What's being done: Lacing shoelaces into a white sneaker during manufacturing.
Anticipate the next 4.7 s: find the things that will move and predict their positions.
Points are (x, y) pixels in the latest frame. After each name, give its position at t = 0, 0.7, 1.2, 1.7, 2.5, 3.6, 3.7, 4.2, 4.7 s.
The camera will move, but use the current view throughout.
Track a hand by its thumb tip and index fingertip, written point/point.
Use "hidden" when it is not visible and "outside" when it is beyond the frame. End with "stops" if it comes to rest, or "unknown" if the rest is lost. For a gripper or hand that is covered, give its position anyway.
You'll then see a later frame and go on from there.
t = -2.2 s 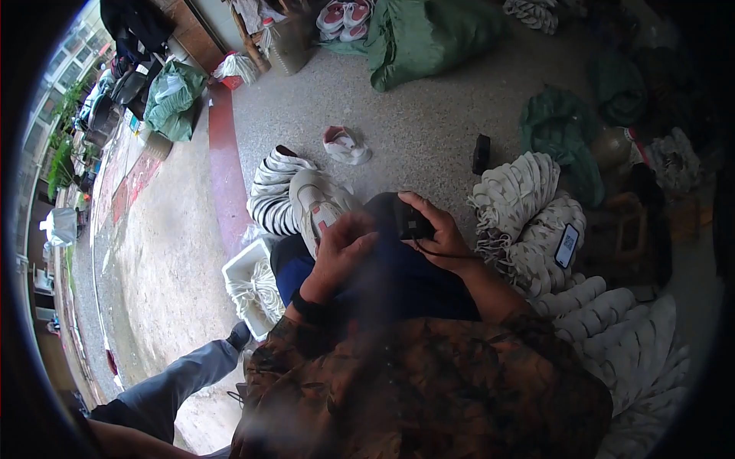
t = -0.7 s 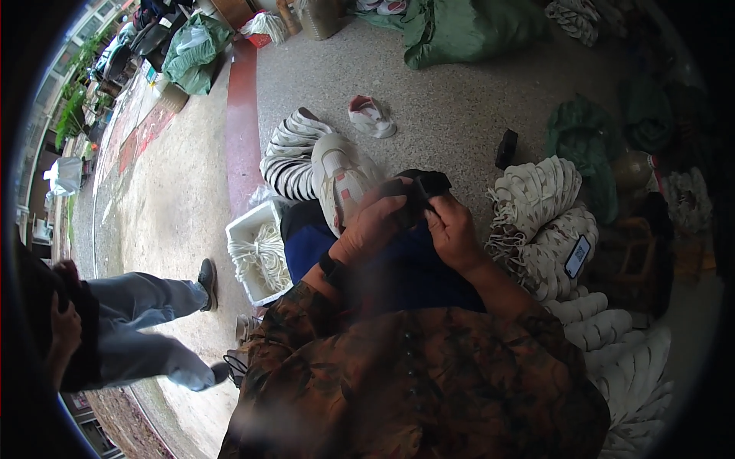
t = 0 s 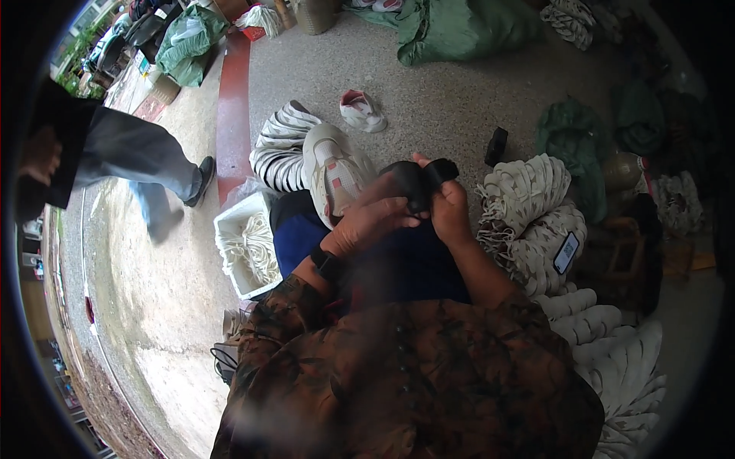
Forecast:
left hand: (402, 200)/(414, 178) (390, 195)/(400, 184) (404, 190)/(405, 179) (405, 210)/(414, 199) (419, 220)/(426, 204) (416, 241)/(427, 222) (417, 236)/(426, 214) (417, 227)/(433, 225) (432, 263)/(442, 264)
right hand: (423, 185)/(416, 165) (433, 188)/(423, 165) (424, 193)/(414, 169) (410, 198)/(408, 167) (422, 186)/(430, 154) (391, 176)/(392, 173) (382, 170)/(383, 172) (355, 269)/(360, 261) (328, 324)/(344, 319)

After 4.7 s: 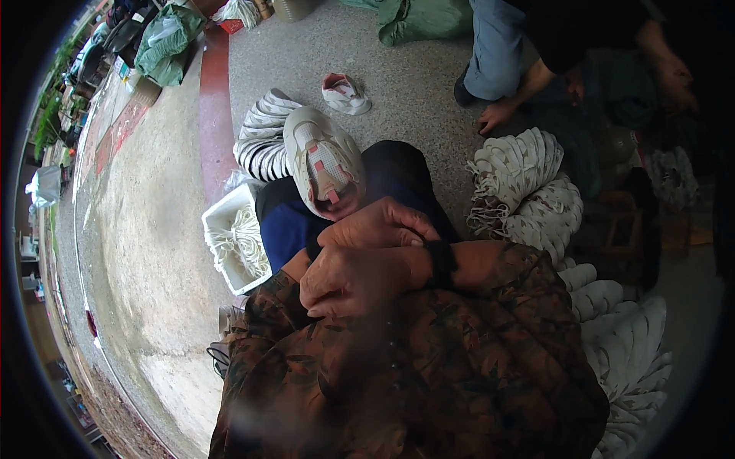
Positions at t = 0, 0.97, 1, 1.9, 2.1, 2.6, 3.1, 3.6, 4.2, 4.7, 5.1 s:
left hand: (423, 244)/(435, 244) (416, 223)/(427, 206) (417, 224)/(428, 208) (341, 153)/(366, 165) (280, 140)/(295, 138) (319, 162)/(315, 159) (311, 183)/(290, 170) (317, 190)/(302, 156) (321, 185)/(304, 163) (313, 196)/(297, 182) (270, 223)/(271, 219)
right hand: (315, 317)/(332, 310) (363, 95)/(366, 104) (371, 92)/(371, 102) (358, 135)/(361, 143) (320, 184)/(325, 185) (289, 245)/(283, 245) (321, 172)/(330, 140) (345, 166)/(347, 146) (339, 168)/(347, 147) (348, 192)/(350, 158) (374, 184)/(367, 162)

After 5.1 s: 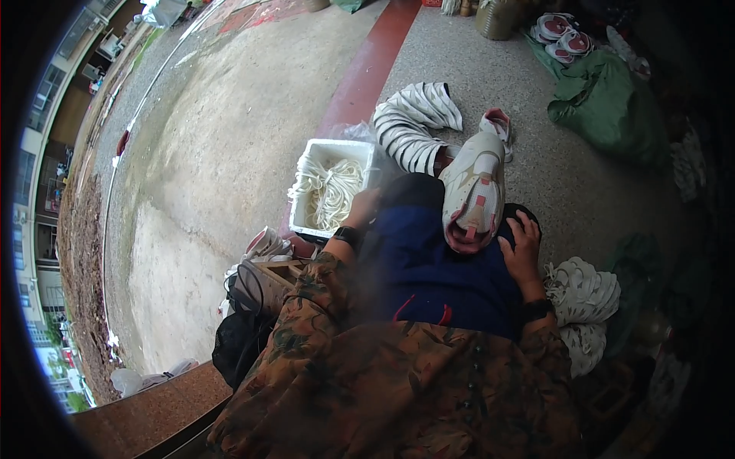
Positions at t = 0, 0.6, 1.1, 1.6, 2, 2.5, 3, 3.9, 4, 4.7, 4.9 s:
white sneaker upper with pink accents: (474, 193) (474, 193) (474, 193) (474, 193) (474, 193) (474, 193) (482, 172) (468, 191) (466, 191) (463, 193) (460, 191)
white shoelace: hidden hidden (352, 215) (470, 164) (492, 211) (446, 196) (429, 193) (472, 184) (470, 183) (474, 176) (474, 176)
left hand: (381, 197)/(381, 193) (371, 201)/(372, 194) (347, 193)/(344, 188) (458, 175)/(471, 173) (417, 160)/(424, 153) (266, 155)/(273, 155) (503, 226)/(508, 203) (466, 184)/(465, 186) (465, 184)/(463, 185) (462, 180)/(457, 179) (465, 179)/(458, 175)
right hand: (503, 241)/(511, 220) (507, 238)/(512, 218) (500, 233)/(504, 212) (479, 194)/(481, 142) (550, 255)/(546, 258) (563, 236)/(561, 237) (475, 218)/(473, 214) (477, 189)/(484, 187) (477, 188)/(484, 186) (477, 183)/(482, 183) (477, 185)/(480, 182)

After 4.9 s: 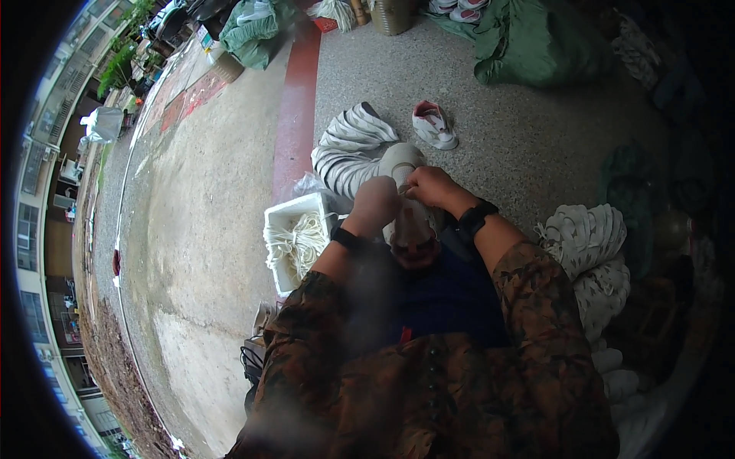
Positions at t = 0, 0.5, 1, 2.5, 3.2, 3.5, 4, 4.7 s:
left hand: (394, 197)/(388, 196) (397, 191)/(388, 192) (403, 190)/(396, 190) (390, 206)/(390, 205) (397, 204)/(394, 203) (390, 196)/(388, 197) (393, 196)/(400, 192) (405, 205)/(404, 197)

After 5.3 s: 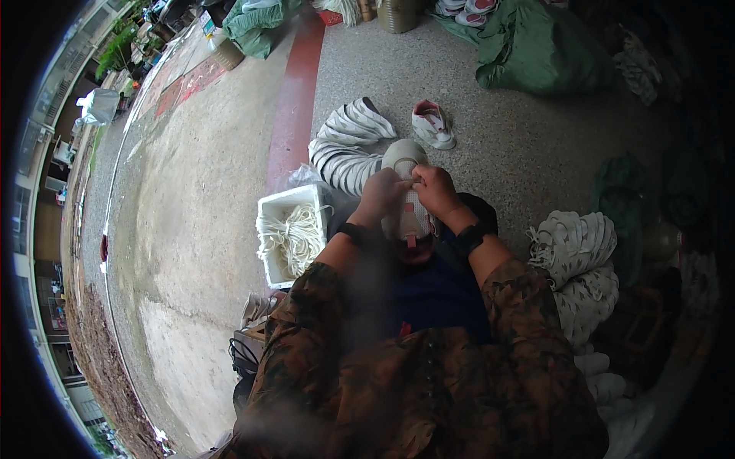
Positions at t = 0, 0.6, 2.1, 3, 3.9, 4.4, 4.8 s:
white shoelace: (410, 182) (427, 187) (465, 185) (407, 189) (417, 189) (406, 191) (409, 189)
left hand: (405, 187)/(395, 186) (404, 195)/(400, 191) (380, 216)/(376, 212) (211, 264)/(209, 268) (388, 203)/(389, 206) (386, 206)/(388, 209) (392, 204)/(394, 207)
right hand: (412, 187)/(414, 180) (430, 185)/(433, 182) (624, 226)/(625, 224) (579, 233)/(579, 233) (425, 184)/(431, 187) (409, 191)/(418, 187) (418, 184)/(423, 186)

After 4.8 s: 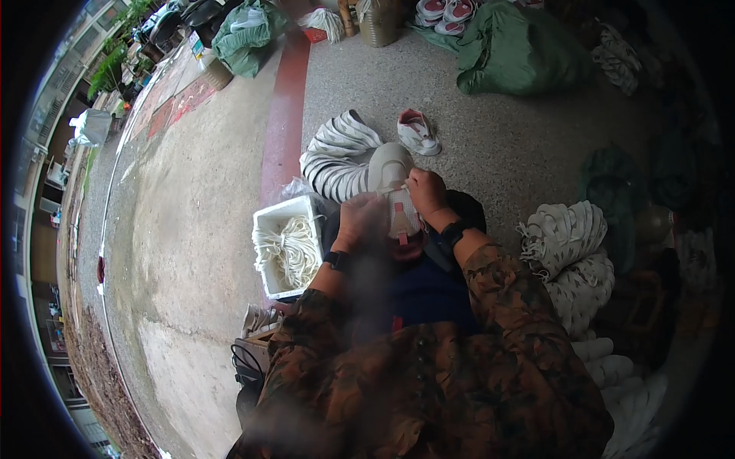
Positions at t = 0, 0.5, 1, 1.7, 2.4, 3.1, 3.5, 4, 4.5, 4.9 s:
white sneaker upper with pink accents: (397, 201) (393, 182) (392, 178) (399, 195) (396, 182) (391, 176) (393, 174) (396, 179) (396, 199) (391, 189)
white shoelace: (399, 187) (402, 186) (407, 186) (386, 191) (393, 185) (390, 185) (401, 182) (416, 179) (420, 191) (424, 188)
left hand: (382, 201)/(385, 204) (401, 199)/(398, 199) (406, 201)/(401, 199) (378, 195)/(378, 197) (388, 187)/(380, 186) (384, 206)/(380, 204) (382, 200)/(377, 199) (384, 198)/(383, 202) (395, 192)/(396, 187) (408, 198)/(399, 195)
right hand: (407, 183)/(411, 184) (409, 191)/(409, 190) (411, 191)/(410, 190) (399, 201)/(395, 192) (399, 198)/(395, 192) (395, 195)/(393, 195) (394, 196)/(393, 196) (393, 214)/(396, 215) (443, 198)/(444, 208) (442, 182)/(441, 193)

